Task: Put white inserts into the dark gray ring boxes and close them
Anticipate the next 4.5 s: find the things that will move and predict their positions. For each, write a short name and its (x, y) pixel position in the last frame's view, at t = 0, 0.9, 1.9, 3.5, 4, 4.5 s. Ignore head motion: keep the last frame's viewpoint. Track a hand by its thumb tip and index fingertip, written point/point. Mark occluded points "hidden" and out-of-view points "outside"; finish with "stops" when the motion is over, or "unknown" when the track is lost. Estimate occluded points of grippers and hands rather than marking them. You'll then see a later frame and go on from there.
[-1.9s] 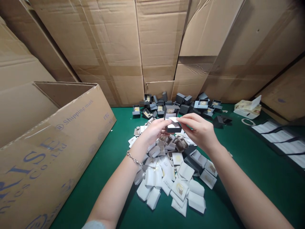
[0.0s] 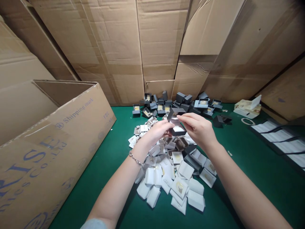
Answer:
dark gray ring box: (177, 124) (181, 128) (185, 129) hidden hidden hidden
flat white lid insert: (175, 120) (179, 120) (183, 125) hidden hidden hidden
dark gray ring box: (136, 111) (136, 111) (136, 111) (136, 111) (136, 110) (134, 105)
left hand: (176, 126)/(174, 126) (178, 127)/(179, 129) (180, 134)/(177, 134) (147, 134)/(145, 129) (139, 115)/(135, 110) (135, 109)/(126, 106)

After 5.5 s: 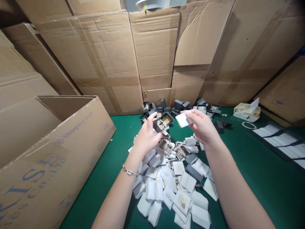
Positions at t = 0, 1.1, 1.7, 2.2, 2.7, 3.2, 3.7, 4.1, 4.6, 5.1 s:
dark gray ring box: (163, 123) (180, 138) (164, 127) (164, 127) (164, 126) (165, 127) (167, 127) (167, 127) (164, 124) (161, 122)
flat white lid insert: (183, 120) (182, 112) (170, 120) (166, 129) (165, 130) (166, 130) (166, 128) (166, 128) (163, 126) (161, 122)
left hand: (160, 132)/(156, 113) (180, 141)/(177, 127) (169, 131)/(161, 118) (173, 139)/(165, 120) (171, 139)/(166, 122) (172, 140)/(166, 120) (171, 142)/(166, 119) (171, 141)/(166, 119) (168, 136)/(159, 117) (163, 126)/(159, 117)
right hand: (185, 113)/(186, 116) (184, 112)/(185, 115) (174, 127)/(174, 129) (170, 132)/(167, 135) (171, 133)/(168, 136) (171, 133)/(168, 136) (169, 132)/(166, 134) (170, 134)/(166, 137) (170, 140)/(162, 138) (166, 134)/(164, 134)

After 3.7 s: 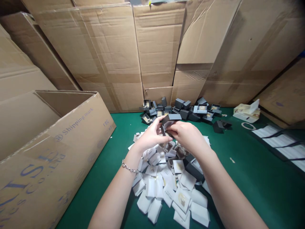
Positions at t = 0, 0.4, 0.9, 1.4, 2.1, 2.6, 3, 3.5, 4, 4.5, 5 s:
dark gray ring box: (169, 125) (169, 124) (166, 122) (163, 120) (161, 123) (160, 122) (165, 127) (166, 127) (166, 127) (166, 127) (165, 131)
flat white lid insert: (168, 126) (168, 126) (165, 124) (162, 120) (161, 121) (161, 123) (164, 125) (165, 123) (166, 124) hidden hidden
left hand: (173, 140)/(168, 117) (172, 139)/(168, 117) (169, 134)/(161, 115) (165, 124)/(160, 115) (162, 126)/(161, 117) (166, 126)/(163, 118) (168, 128)/(167, 120) (165, 124)/(166, 122) (165, 122)/(167, 121) (166, 126)/(168, 123) (166, 125)/(168, 127)
right hand: (170, 131)/(167, 132) (171, 132)/(167, 135) (172, 138)/(163, 136) (167, 132)/(165, 132) (167, 126)/(165, 122) (168, 127)/(164, 118) (168, 128)/(164, 123) (168, 126)/(165, 128) (167, 123)/(164, 126) (168, 126)/(166, 128) (169, 128)/(169, 130)

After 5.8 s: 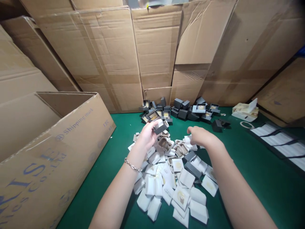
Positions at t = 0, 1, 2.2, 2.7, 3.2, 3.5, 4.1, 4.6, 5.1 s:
dark gray ring box: (160, 127) (156, 125) (160, 130) (160, 128) (168, 125) (179, 129) (175, 137) (166, 121) (159, 121)
flat white lid insert: hidden hidden hidden hidden hidden hidden (176, 137) (164, 120) (156, 120)
white ring cushion insert: hidden (185, 135) (169, 123) (179, 116) (178, 119) (190, 117) (181, 118) (190, 110) (165, 117)
left hand: (158, 122)/(159, 120) (161, 120)/(159, 118) (166, 128)/(166, 125) (163, 122)/(167, 122) (169, 122)/(168, 119) (183, 135)/(180, 129) (170, 126)/(178, 144) (161, 124)/(171, 123) (156, 127)/(163, 120)
right hand: (195, 142)/(188, 135) (189, 136)/(188, 136) (170, 130)/(166, 116) (176, 119)/(177, 111) (184, 112)/(177, 112) (198, 107)/(192, 109) (180, 116)/(177, 112) (187, 111)/(192, 101) (171, 129)/(163, 118)

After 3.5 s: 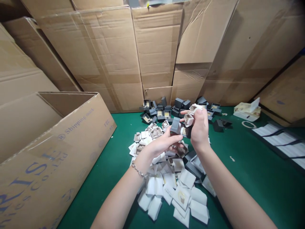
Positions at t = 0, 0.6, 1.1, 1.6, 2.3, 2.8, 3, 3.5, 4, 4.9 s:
dark gray ring box: (180, 128) (175, 137) (166, 121) (159, 121) (163, 124) (160, 121) (159, 122) (158, 122) (157, 123) (162, 124)
flat white lid insert: hidden (176, 137) (164, 120) (157, 119) hidden hidden hidden hidden hidden hidden
white ring cushion insert: (190, 116) (182, 118) (191, 110) (166, 117) (171, 116) (174, 113) (169, 115) (163, 119) (162, 121) (167, 123)
left hand: (183, 135)/(181, 129) (170, 126)/(179, 144) (161, 124)/(172, 123) (156, 127)/(164, 120) (163, 133)/(168, 121) (162, 130)/(162, 115) (161, 130)/(161, 118) (160, 131)/(160, 126) (160, 131)/(159, 127) (164, 133)/(164, 123)
right hand: (198, 107)/(193, 109) (181, 116)/(178, 111) (188, 111)/(192, 101) (171, 129)/(164, 118) (170, 121)/(174, 117) (174, 117)/(177, 113) (168, 123)/(172, 116) (162, 127)/(167, 120) (163, 129)/(164, 122) (164, 126)/(169, 116)

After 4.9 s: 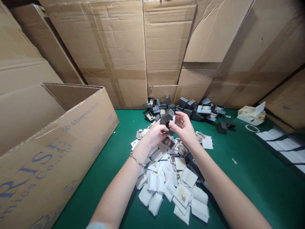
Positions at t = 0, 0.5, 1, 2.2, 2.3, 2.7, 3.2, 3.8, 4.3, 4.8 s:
dark gray ring box: (167, 122) (165, 122) (166, 122) (165, 121) (162, 119) (163, 119) (169, 116) (173, 119) (175, 120) (176, 118)
white ring cushion insert: (172, 121) (170, 124) hidden hidden hidden hidden hidden (175, 125) stops
left hand: (168, 131)/(169, 121) (167, 131)/(166, 125) (167, 132)/(168, 123) (164, 133)/(168, 122) (163, 131)/(166, 122) (165, 129)/(169, 119) (171, 121)/(172, 120) (173, 124)/(174, 119) (173, 124)/(175, 119) (175, 121)/(175, 119)
right hand: (169, 124)/(174, 114) (167, 127)/(168, 123) (168, 127)/(165, 126) (166, 129)/(162, 128) (163, 132)/(160, 124) (169, 129)/(160, 124) (172, 126)/(166, 119) (177, 118)/(174, 116) (177, 118)/(176, 118) unknown

